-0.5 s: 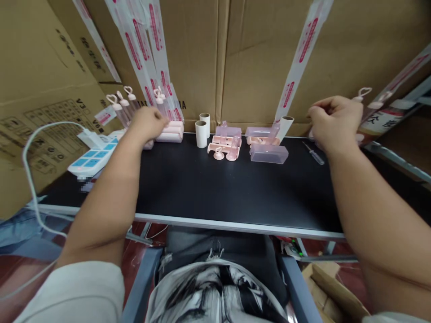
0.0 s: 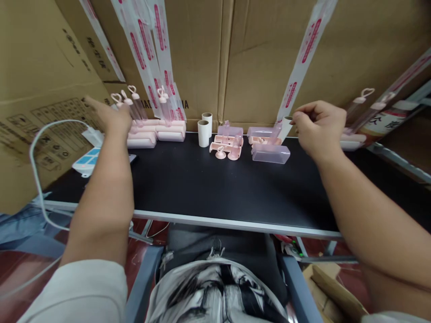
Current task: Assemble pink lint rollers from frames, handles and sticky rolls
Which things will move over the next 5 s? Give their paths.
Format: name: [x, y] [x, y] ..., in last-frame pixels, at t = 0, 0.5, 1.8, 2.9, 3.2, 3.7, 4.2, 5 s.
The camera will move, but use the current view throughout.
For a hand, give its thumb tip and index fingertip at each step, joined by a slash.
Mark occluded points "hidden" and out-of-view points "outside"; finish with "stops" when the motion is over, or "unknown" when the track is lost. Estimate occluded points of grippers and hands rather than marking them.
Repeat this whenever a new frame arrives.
white sticky roll: [141, 142] [170, 124] [196, 111] [198, 155] [231, 165] [262, 164] [285, 149] [274, 150]
pink roller frame: [141, 136] [166, 114] [184, 102] [197, 145] [228, 153] [254, 156] [283, 136] [272, 138]
translucent pink handle tube: [130, 123] [141, 91] [153, 85] [194, 118] [216, 127] [232, 147] [260, 112] [251, 118]
pink heart-loop cap: [118, 100] [112, 60] [118, 61] [192, 89] [205, 100] [213, 135] [214, 152] [216, 172]
translucent purple roller cover: [141, 143] [171, 126] [274, 156] [273, 163] [282, 165] stops
left hand: [137, 102]/[115, 100] [192, 95]/[179, 105] [161, 76]/[171, 97] [209, 130]/[197, 131] [235, 140]/[224, 136] [215, 141]/[213, 138] [198, 129]/[187, 137] [219, 184]/[212, 175]
right hand: [296, 117]/[293, 117] [258, 134]/[260, 131] [260, 162]/[256, 140] [267, 167]/[263, 151] [233, 165]/[235, 149] [256, 159]/[257, 153] [287, 136]/[291, 127] [274, 140]/[288, 123]

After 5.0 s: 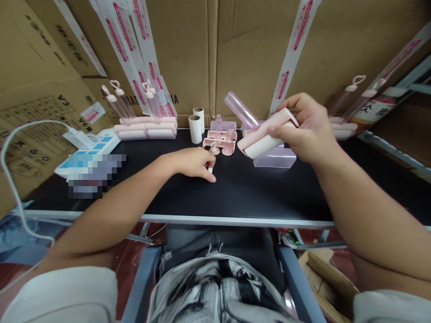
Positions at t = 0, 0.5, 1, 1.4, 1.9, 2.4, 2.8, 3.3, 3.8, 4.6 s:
white sticky roll: [267, 144] [244, 162] [250, 149] [249, 148] [239, 168] [270, 140] [253, 140] [226, 159] [222, 149] [231, 138]
pink roller frame: [264, 131] [244, 149] [237, 144] [234, 143] [228, 169] [222, 164] [195, 161] [175, 159] stops
translucent pink handle tube: [242, 110] [230, 151] hidden hidden hidden [208, 182] [155, 168] hidden hidden hidden
round pink end cap: hidden hidden hidden hidden hidden [288, 124] [252, 116] [246, 137] [241, 157] [255, 143]
round pink end cap: hidden hidden hidden hidden hidden hidden hidden [211, 152] [203, 141] [206, 132]
left hand: [213, 181]/[206, 172] [230, 157]/[231, 148] [229, 153]/[226, 144] [239, 159]/[238, 132] [250, 177]/[228, 169] [240, 143]/[209, 153] [188, 138]/[179, 143] [212, 145]/[209, 143] [212, 147]/[209, 134] [219, 134]/[204, 125]
right hand: [267, 133]/[280, 115] [240, 154]/[247, 135] [235, 159]/[240, 130] [232, 159]/[237, 138] [228, 184]/[228, 173] [256, 153]/[254, 126] [250, 134]/[243, 129] [223, 168]/[218, 156] [240, 159]/[227, 144] [248, 138]/[244, 134]

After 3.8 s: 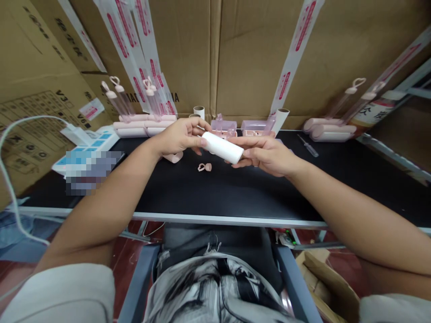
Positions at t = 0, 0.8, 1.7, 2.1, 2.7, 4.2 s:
white sticky roll: [222, 148] [231, 138] [218, 177] [217, 179] [264, 143] [188, 133]
round pink end cap: [241, 156] [255, 143] [237, 172] [238, 169] stops
round pink end cap: [203, 140] [207, 130] [197, 153] [194, 160] hidden [218, 166]
left hand: [212, 146]/[210, 133] [220, 133]/[205, 123] [200, 185]/[200, 172] [201, 175]/[195, 163] [229, 168]/[223, 166] [163, 157]/[161, 146]
right hand: [241, 158]/[228, 143] [248, 137]/[244, 134] [238, 171]/[238, 173] [240, 171]/[231, 166] [262, 141]/[270, 117] [220, 171]/[214, 164]

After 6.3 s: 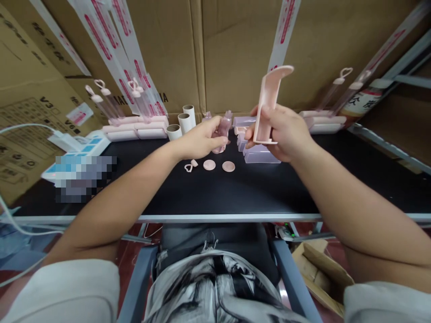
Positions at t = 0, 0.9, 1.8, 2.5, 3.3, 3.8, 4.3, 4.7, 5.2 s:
pink roller frame: [268, 106] [245, 121] [214, 150] [217, 153] [210, 154] [200, 159] stops
translucent pink handle tube: [223, 131] [234, 153] hidden [236, 157] [220, 148] [221, 147] [221, 151] [214, 168] [216, 154]
pink heart-loop cap: [191, 165] [191, 165] [191, 165] [191, 165] [191, 165] [191, 165] [193, 164] [195, 165] [200, 149]
round pink end cap: [228, 166] [228, 166] [228, 166] [228, 166] [219, 161] [203, 177] stops
left hand: [233, 144]/[229, 133] [233, 122]/[228, 106] [206, 150]/[204, 154] [211, 153]/[210, 149] [206, 164]/[205, 167] [183, 110]/[183, 114] [198, 170]/[185, 164] [196, 170]/[190, 168] [199, 159]/[199, 158]
right hand: [257, 101]/[253, 115] [243, 128]/[253, 130] [214, 168]/[205, 145] [228, 152]/[231, 144] [216, 150]/[212, 135] [231, 136]/[234, 123] [227, 143]/[225, 129] [218, 169]/[204, 164] [217, 160]/[211, 152]

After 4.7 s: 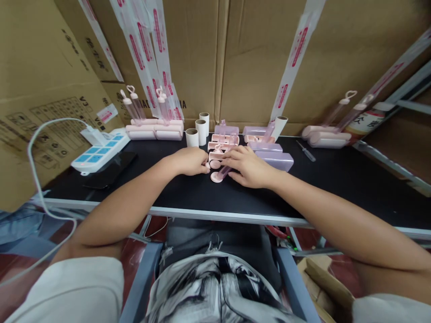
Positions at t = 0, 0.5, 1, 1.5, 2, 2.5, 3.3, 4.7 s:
white sticky roll: [193, 138] [193, 138] [193, 138] [193, 138] [193, 138] [193, 138] [193, 142] [222, 153]
translucent pink handle tube: [226, 170] [230, 157] [232, 156] [234, 159] [199, 161] [190, 168] [199, 162] [199, 162]
pink heart-loop cap: [207, 166] [216, 151] [219, 153] [221, 156] [182, 149] [175, 161] [166, 163] [166, 163]
round pink end cap: [217, 177] [217, 177] [217, 177] [217, 177] [217, 177] [217, 177] [222, 178] [228, 173]
left hand: [208, 171]/[202, 169] [214, 160]/[214, 160] [220, 158]/[221, 158] [220, 159]/[219, 163] [187, 161]/[193, 156] [174, 170]/[173, 167] [197, 138]/[193, 122] [227, 153]/[220, 127]
right hand: [229, 172]/[216, 165] [231, 162]/[226, 154] [233, 161]/[228, 152] [233, 165]/[227, 156] [233, 156]/[231, 147] [219, 180]/[215, 178] [220, 185]/[221, 183] [233, 142]/[222, 156]

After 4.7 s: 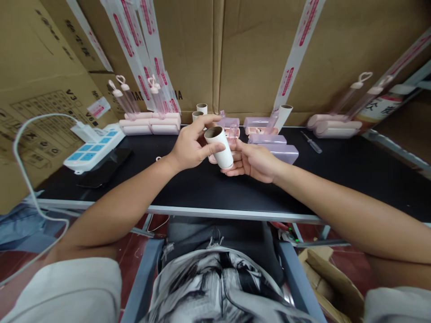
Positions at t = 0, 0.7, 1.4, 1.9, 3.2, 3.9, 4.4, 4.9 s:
white sticky roll: [220, 148] [223, 149] [262, 113] [257, 116] [236, 139] [236, 140] [232, 133] [204, 117]
round pink end cap: [228, 169] [227, 168] [250, 138] hidden hidden hidden hidden hidden
round pink end cap: [213, 159] [213, 159] [215, 159] [219, 168] [211, 118] [218, 130] [225, 113] hidden
left hand: [225, 148]/[218, 119] [229, 154]/[224, 123] [216, 158]/[217, 153] [217, 170]/[215, 172] [213, 124]/[198, 132] [221, 145]/[217, 126] [230, 155]/[230, 113] [207, 122]/[199, 96]
right hand: [232, 135]/[221, 151] [232, 137]/[220, 148] [248, 138]/[255, 121] [245, 144]/[254, 125] [234, 162]/[240, 144] [234, 159]/[239, 145] [231, 156]/[234, 145] [244, 150]/[235, 145]

